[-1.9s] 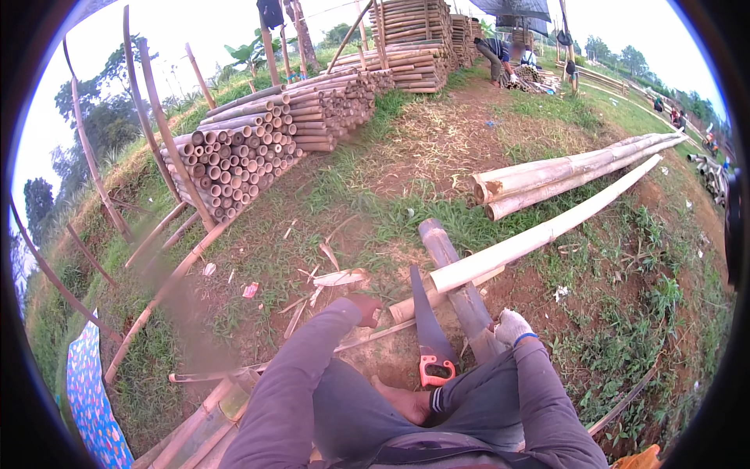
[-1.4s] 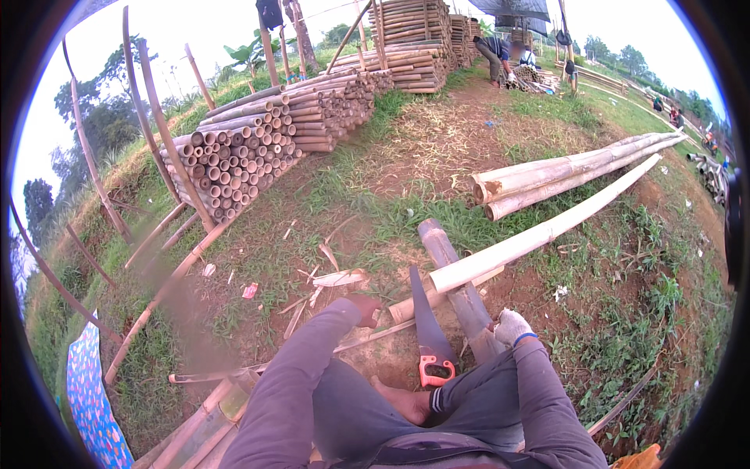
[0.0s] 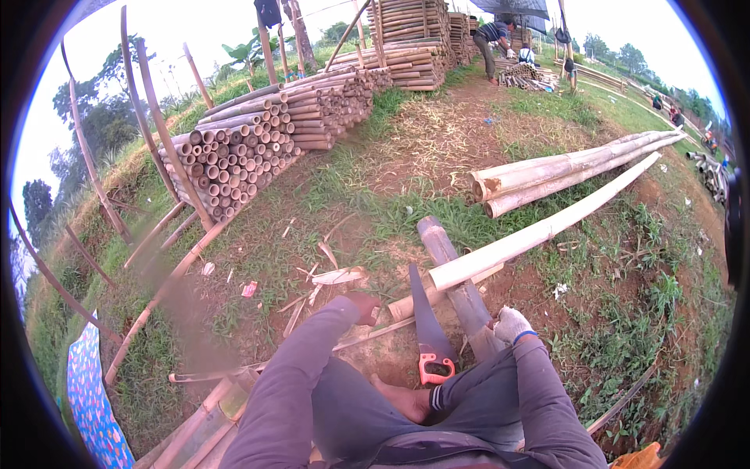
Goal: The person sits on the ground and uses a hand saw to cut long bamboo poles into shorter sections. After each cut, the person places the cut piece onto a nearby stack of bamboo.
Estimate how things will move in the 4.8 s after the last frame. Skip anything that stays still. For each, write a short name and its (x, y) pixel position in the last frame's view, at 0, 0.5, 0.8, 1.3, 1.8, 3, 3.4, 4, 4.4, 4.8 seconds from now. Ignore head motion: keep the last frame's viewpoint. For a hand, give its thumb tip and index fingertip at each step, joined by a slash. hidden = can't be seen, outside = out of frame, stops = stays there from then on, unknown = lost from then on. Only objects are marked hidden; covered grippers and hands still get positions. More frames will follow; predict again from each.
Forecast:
right hand: (488, 325)/(497, 320) (488, 321)/(497, 316) (488, 322)/(496, 318) (488, 322)/(497, 317) (487, 322)/(496, 317) (496, 319)/(502, 314) stops

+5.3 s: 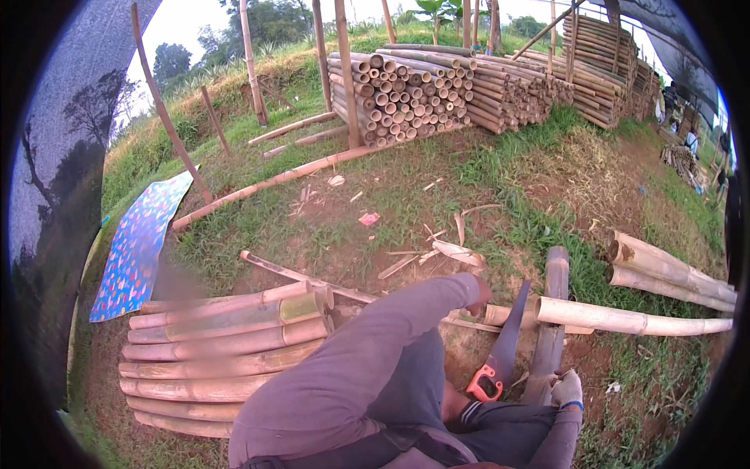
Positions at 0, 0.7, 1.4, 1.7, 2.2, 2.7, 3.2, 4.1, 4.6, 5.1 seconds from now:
long pale bamboo pole: (643, 324) (643, 324) (643, 324) (643, 324) (643, 324) (643, 324) (643, 324) (637, 321) (596, 306) (514, 303)
left hand: (469, 315)/(482, 302) (471, 315)/(484, 303) (469, 315)/(482, 302) (470, 315)/(482, 302) (469, 315)/(482, 302) (468, 316)/(482, 303) (463, 313)/(476, 298) (530, 328)/(539, 300) (382, 273)/(403, 244) (311, 261)/(326, 227)
right hand: (555, 382)/(559, 375) (553, 383)/(560, 375) (554, 381)/(559, 376) (555, 382)/(559, 376) (555, 382)/(559, 375) (554, 382)/(559, 375) (553, 377)/(553, 373) (544, 374)/(544, 372) (588, 340)/(584, 347) (524, 295)/(513, 297)

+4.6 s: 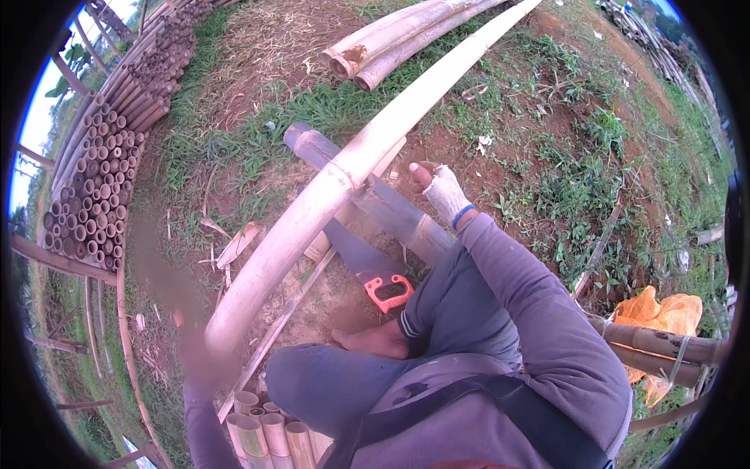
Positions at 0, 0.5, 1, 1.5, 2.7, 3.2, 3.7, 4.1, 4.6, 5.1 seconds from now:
long pale bamboo pole: (375, 141) (307, 238) (293, 248) (306, 234) (306, 234) (306, 234) (306, 234) (350, 204) (352, 193) (360, 174)
thin bamboo measuring stick: (299, 299) (299, 299) (299, 299) (288, 315) (235, 349) (252, 315) (257, 289) (267, 266) (274, 252) (282, 244)
left hand: (227, 360)/(201, 327) (209, 407)/(177, 386) (215, 364)/(185, 352) (286, 328)/(282, 316) (275, 334)/(259, 326) (305, 295)/(288, 286) (293, 274)/(269, 258) (305, 267)/(273, 244) (295, 273)/(271, 240) (288, 276)/(268, 240)
right hand: (409, 166)/(415, 165) (305, 221)/(305, 223) (351, 277)/(359, 266) (394, 297)/(396, 284) (343, 261)/(328, 246) (383, 219)/(369, 203) (356, 198)/(346, 181) (386, 165)/(386, 144) (388, 308)/(385, 303) (389, 312)/(389, 299)

